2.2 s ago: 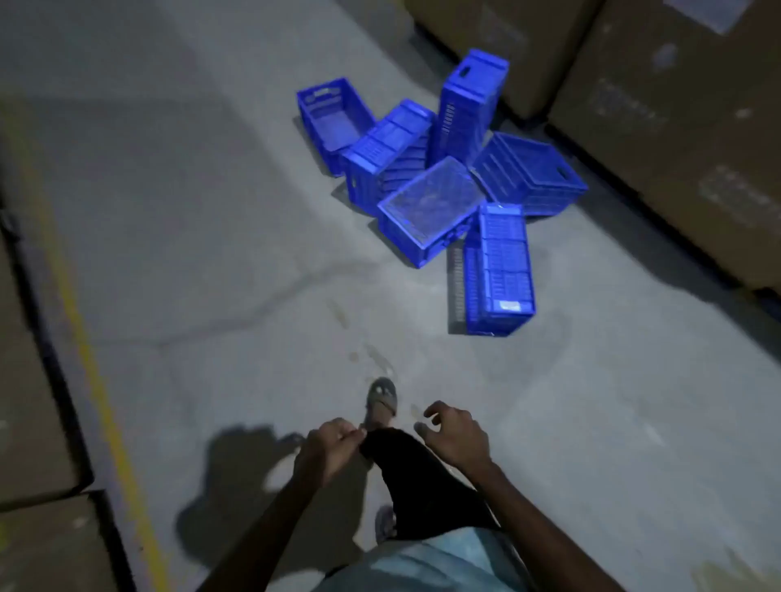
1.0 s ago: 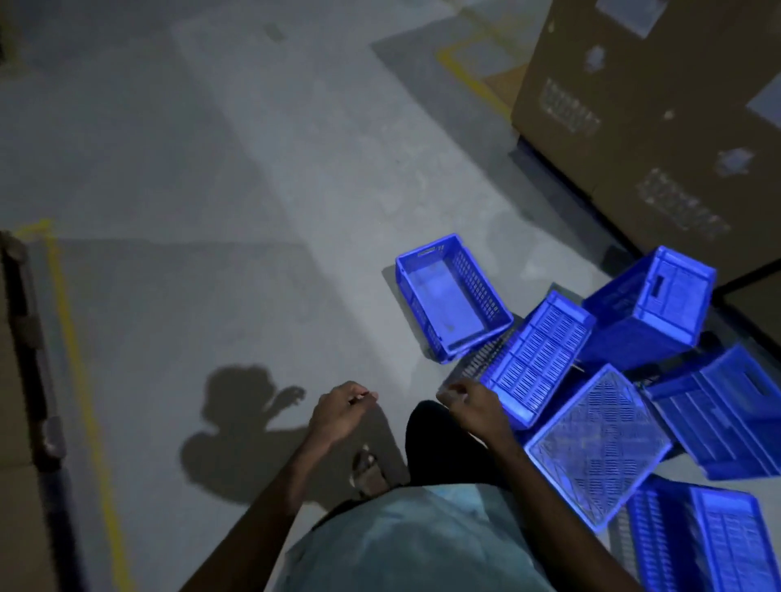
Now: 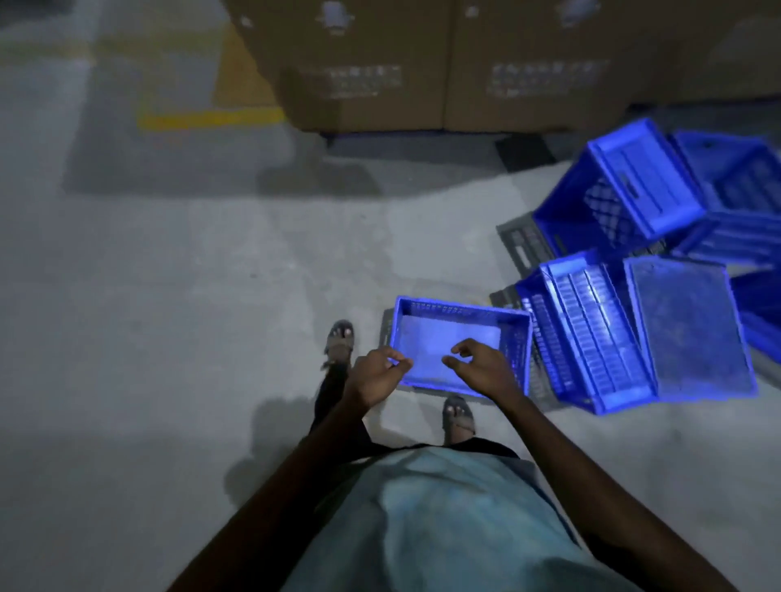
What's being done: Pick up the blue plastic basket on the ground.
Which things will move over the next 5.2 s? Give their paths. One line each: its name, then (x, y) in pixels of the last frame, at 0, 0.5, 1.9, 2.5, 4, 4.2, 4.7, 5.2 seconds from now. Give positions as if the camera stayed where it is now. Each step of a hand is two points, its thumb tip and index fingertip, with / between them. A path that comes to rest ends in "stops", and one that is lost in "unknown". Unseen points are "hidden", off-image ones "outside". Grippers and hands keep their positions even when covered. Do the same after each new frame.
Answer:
blue plastic basket with solid bottom: (460, 347) (460, 347) (459, 346) (443, 347) (402, 376) (382, 389) (410, 477) outside
left hand: (409, 359)/(401, 369) (374, 318)/(363, 320) (400, 327)/(397, 337) (435, 291)/(425, 290) (433, 236)/(398, 269) (418, 227)/(377, 259) (474, 306)/(435, 332) (702, 541)/(631, 551)
right hand: (443, 359)/(453, 354) (434, 334)/(442, 342) (505, 344)/(531, 353) (479, 395)/(484, 417) (475, 551)/(432, 492) outside/(409, 521) outside outside

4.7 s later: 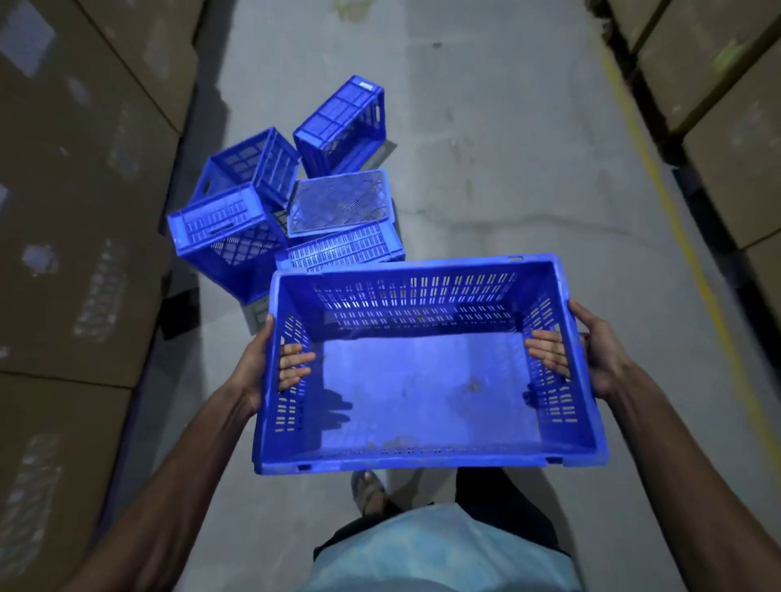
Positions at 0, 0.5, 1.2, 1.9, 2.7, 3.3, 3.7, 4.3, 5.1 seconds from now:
blue plastic basket with solid bottom: (425, 369) (522, 264) (572, 93) outside outside outside outside outside (270, 35)
left hand: (274, 316)/(300, 351) (423, 186)/(442, 221) outside/(506, 24) outside outside outside outside outside (241, 14)/(254, 18)
right hand: (564, 302)/(530, 340) (690, 177)/(648, 220) outside/(673, 15) outside outside outside outside outside outside

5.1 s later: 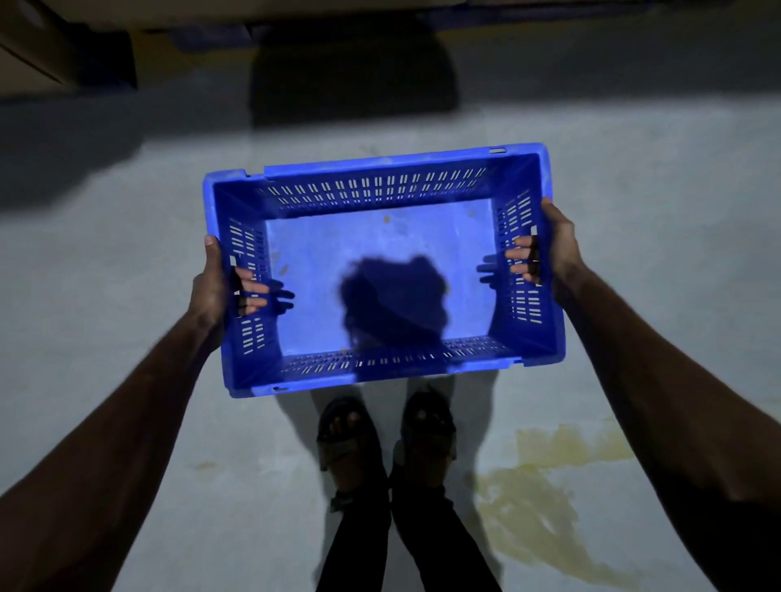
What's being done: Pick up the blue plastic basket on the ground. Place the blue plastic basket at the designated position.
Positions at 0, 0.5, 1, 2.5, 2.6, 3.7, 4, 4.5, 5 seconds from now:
blue plastic basket with solid bottom: (386, 271) (387, 276) (388, 274) (366, 244) (366, 244) (366, 244) hidden hidden hidden
left hand: (210, 233)/(249, 276) (228, 239)/(262, 279) (229, 233)/(262, 271) unknown
right hand: (540, 202)/(517, 247) (524, 212)/(506, 251) (525, 215)/(504, 255) unknown

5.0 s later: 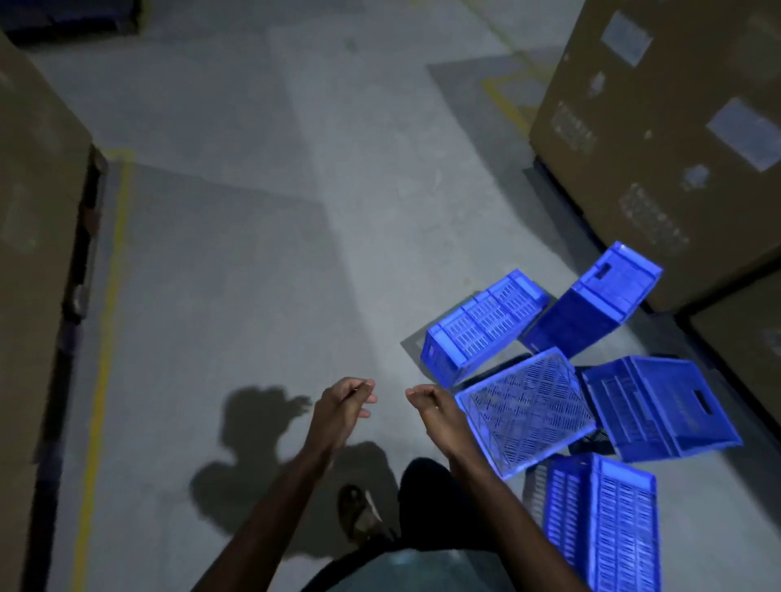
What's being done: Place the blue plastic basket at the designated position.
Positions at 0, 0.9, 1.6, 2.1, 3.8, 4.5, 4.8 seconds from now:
blue plastic basket with lattice bottom: (483, 327) (483, 327) (483, 327) (483, 327) hidden (452, 296) (451, 312)
left hand: (368, 383)/(373, 391) (410, 133)/(410, 142) (474, 129)/(468, 137) (505, 188)/(497, 191) unknown
right hand: (407, 393)/(409, 396) (418, 149)/(418, 156) (471, 139)/(469, 148) (495, 199)/(489, 203) unknown

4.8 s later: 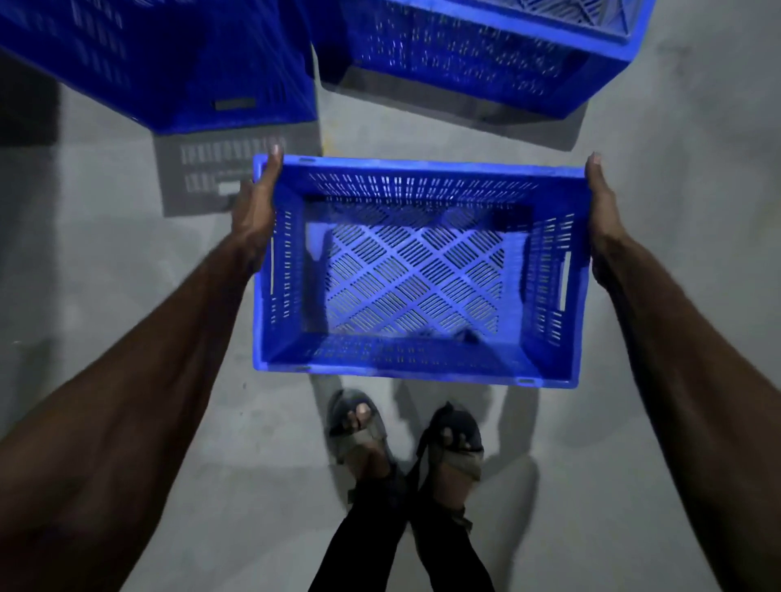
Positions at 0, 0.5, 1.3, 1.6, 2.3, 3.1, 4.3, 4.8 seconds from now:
blue plastic basket with lattice bottom: (420, 271) (418, 271) (417, 287) (425, 330) hidden hidden hidden hidden
left hand: (277, 145)/(296, 178) (253, 221)/(279, 252) (247, 225)/(290, 280) (206, 250)/(268, 314) unknown
right hand: (591, 154)/(557, 191) (617, 244)/(565, 273) (593, 238)/(538, 284) (659, 259)/(600, 316) unknown

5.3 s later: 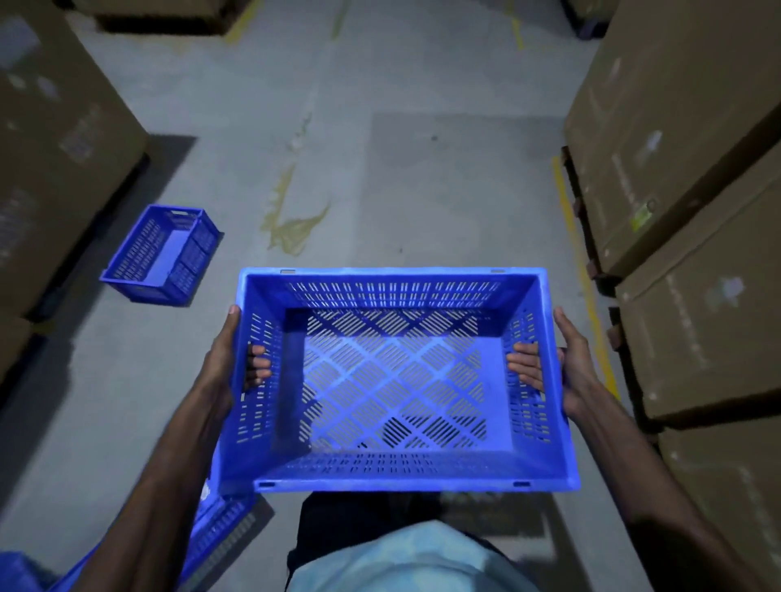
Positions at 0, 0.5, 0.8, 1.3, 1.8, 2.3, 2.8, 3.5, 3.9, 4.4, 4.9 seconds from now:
blue plastic basket with lattice bottom: (398, 382) (358, 241) (326, 183) (259, 140) (198, 140) (134, 162) (134, 217) (144, 240) (130, 226) (124, 221) (124, 221)
left hand: (235, 305)/(257, 351) (231, 163)/(248, 198) (199, 116)/(222, 146) (144, 79)/(168, 107) (79, 112)/(109, 136) (10, 154)/(47, 165) (41, 224)/(70, 229) (64, 251)/(92, 268) (69, 226)/(78, 241) (87, 152)/(95, 163) (112, 127)/(123, 141)
right hand: (550, 309)/(512, 354) (440, 140)/(426, 175) (386, 74)/(378, 107) (290, 36)/(291, 63) (191, 35)/(201, 57) (109, 70)/(122, 84) (112, 148)/(122, 154) (120, 177)/(133, 186) (123, 163)/(133, 169) (100, 138)/(111, 141) (117, 108)/(128, 116)

